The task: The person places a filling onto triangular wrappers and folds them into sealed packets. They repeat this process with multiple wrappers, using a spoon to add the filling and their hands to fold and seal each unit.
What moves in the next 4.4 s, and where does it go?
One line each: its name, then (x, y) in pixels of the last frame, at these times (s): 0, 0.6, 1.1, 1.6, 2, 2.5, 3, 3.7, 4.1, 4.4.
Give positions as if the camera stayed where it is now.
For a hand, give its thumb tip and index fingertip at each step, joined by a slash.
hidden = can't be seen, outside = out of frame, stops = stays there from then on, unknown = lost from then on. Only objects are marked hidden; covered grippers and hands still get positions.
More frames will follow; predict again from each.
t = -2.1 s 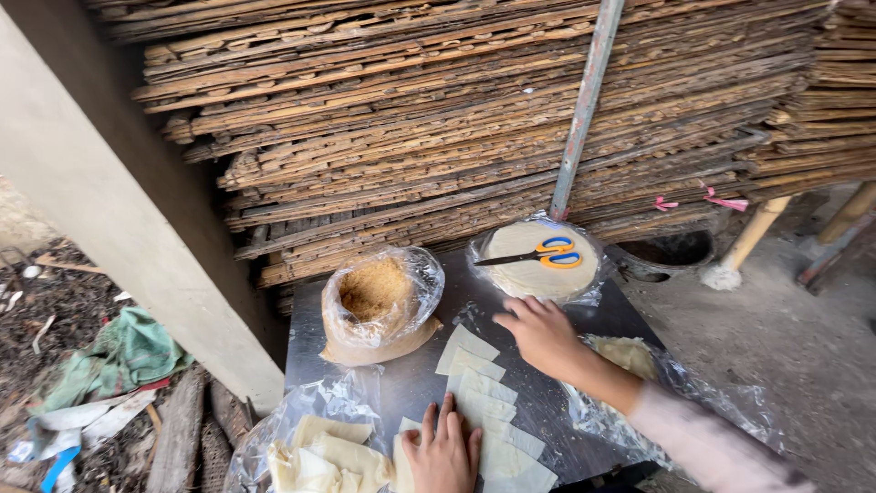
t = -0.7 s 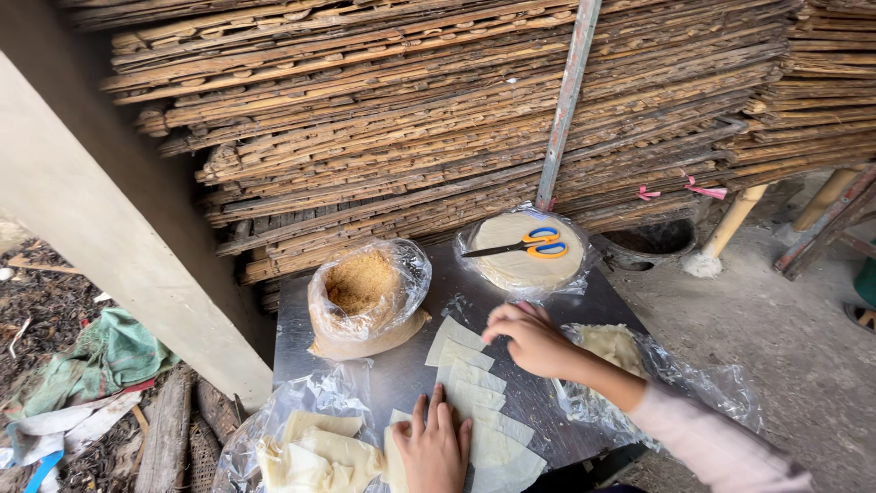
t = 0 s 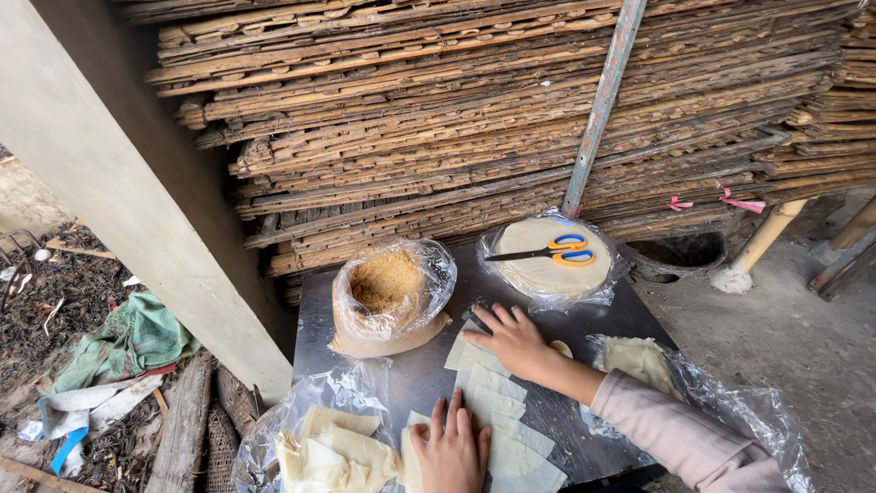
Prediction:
white plastic spoon: (563, 352) (554, 355) (547, 357) (500, 275) (450, 274) (399, 273) (453, 323) (538, 459) (538, 452) (539, 459)
left hand: (486, 429)/(462, 416) (486, 428)/(463, 417) (480, 467)/(476, 457) (497, 478)/(489, 488) (496, 481)/(486, 488) (493, 490)/(494, 491) (493, 486)/outside outside/(497, 492) stops
right hand: (505, 344)/(465, 329) (555, 366)/(554, 352) (564, 378)/(558, 356) (516, 274)/(511, 267) (401, 274)/(397, 271) (418, 267)/(406, 267) (473, 312)/(467, 316) (561, 450)/(551, 447) stops

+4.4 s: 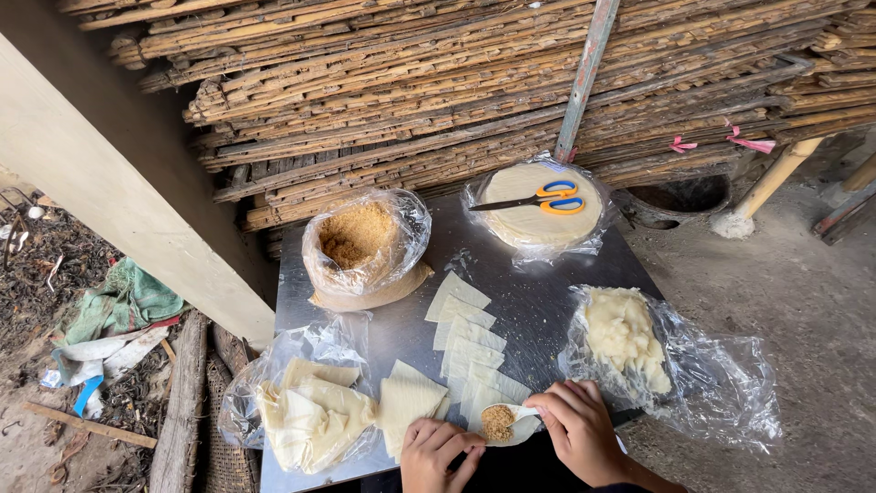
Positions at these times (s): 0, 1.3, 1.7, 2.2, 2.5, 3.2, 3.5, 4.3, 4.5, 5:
white plastic spoon: (517, 414) (550, 373) stops
thin triangular wrapper: (505, 430) (503, 427) (497, 422) (492, 417) (492, 417) (490, 416) (488, 407) (478, 401) stops
left hand: (480, 448)/(476, 444) (491, 450)/(483, 426) (495, 450)/(490, 439) (486, 427)/(483, 417) (490, 434)/(487, 425) (487, 426)/(483, 416) (483, 416)/(481, 405) (479, 411)/(473, 394) stops
right hand: (542, 405)/(535, 402) (528, 447)/(524, 422) (507, 459)/(504, 427) (501, 423)/(498, 416) (507, 428)/(499, 417) (505, 429)/(497, 413) (504, 421)/(496, 407) (492, 410)/(488, 392) stops

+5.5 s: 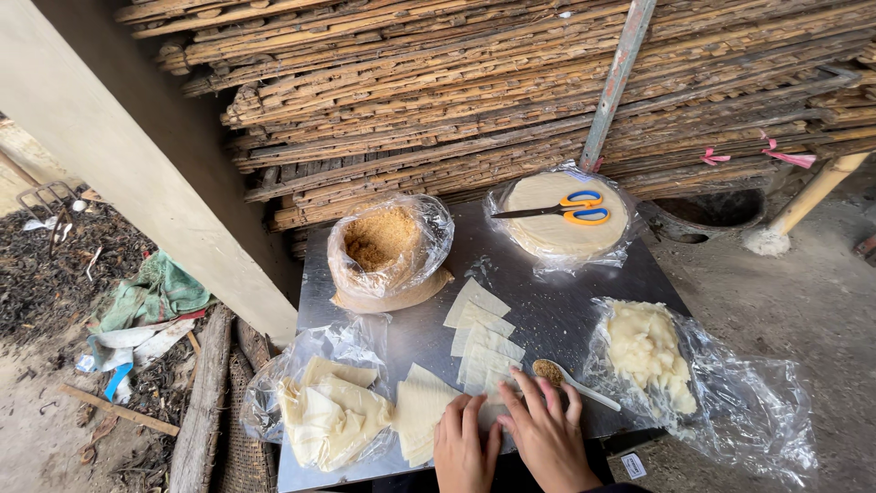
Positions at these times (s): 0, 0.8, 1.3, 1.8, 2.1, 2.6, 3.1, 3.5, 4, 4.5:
white plastic spoon: (569, 381) (569, 381) (569, 381) (569, 381) (571, 386) (569, 397) (570, 403) (545, 419) (530, 430) (533, 429)
thin triangular wrapper: (491, 412) outside hidden hidden hidden hidden hidden hidden hidden hidden
thin triangular wrapper: (498, 382) (498, 382) (498, 382) (498, 382) (508, 408) (509, 410) (505, 421) (501, 431) stops
left hand: (497, 426)/(481, 400) outside outside outside (507, 444)/(504, 428) (498, 441)/(494, 430) (493, 449)/(489, 441) (488, 466)/(483, 450) (498, 459)/(492, 453) (499, 460)/(495, 448)
right hand: (502, 417)/(505, 382) (494, 483)/(485, 446) (597, 406)/(601, 392) (579, 395)/(588, 388) (576, 403)/(585, 390) (581, 400)/(589, 396) (586, 405)/(585, 401) (564, 420)/(560, 416) (547, 437)/(543, 425) (551, 439)/(546, 425)

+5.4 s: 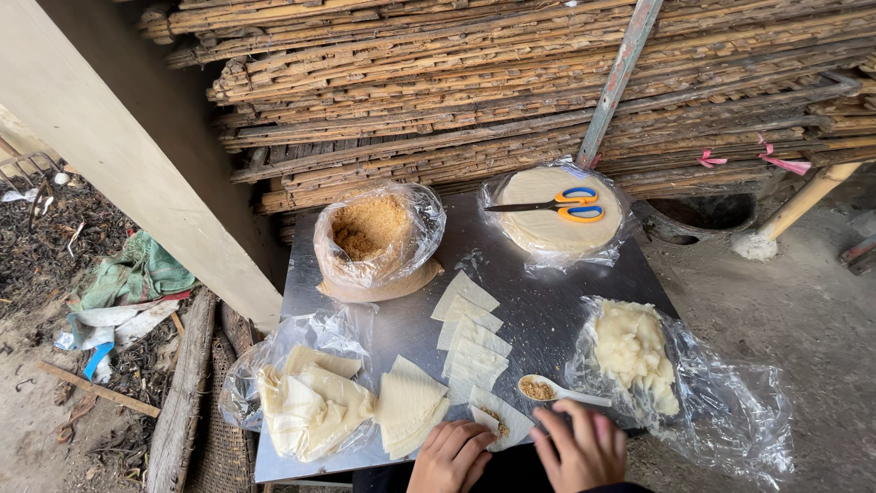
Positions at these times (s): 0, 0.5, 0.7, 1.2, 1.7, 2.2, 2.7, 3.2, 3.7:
thin triangular wrapper: (498, 420) (487, 417) (488, 415) (487, 416) (486, 418) (488, 418) (486, 405) stops
left hand: (487, 456)/(490, 434) (487, 456)/(488, 435) (489, 455)/(488, 440) (484, 449)/(483, 439) (477, 421)/(477, 413) stops
right hand: (540, 432)/(545, 402) (503, 445)/(505, 421) (501, 447)/(503, 418) (497, 457)/(498, 424) (496, 417)/(496, 411) (492, 408)/(495, 400) (494, 426)/(492, 409) stops

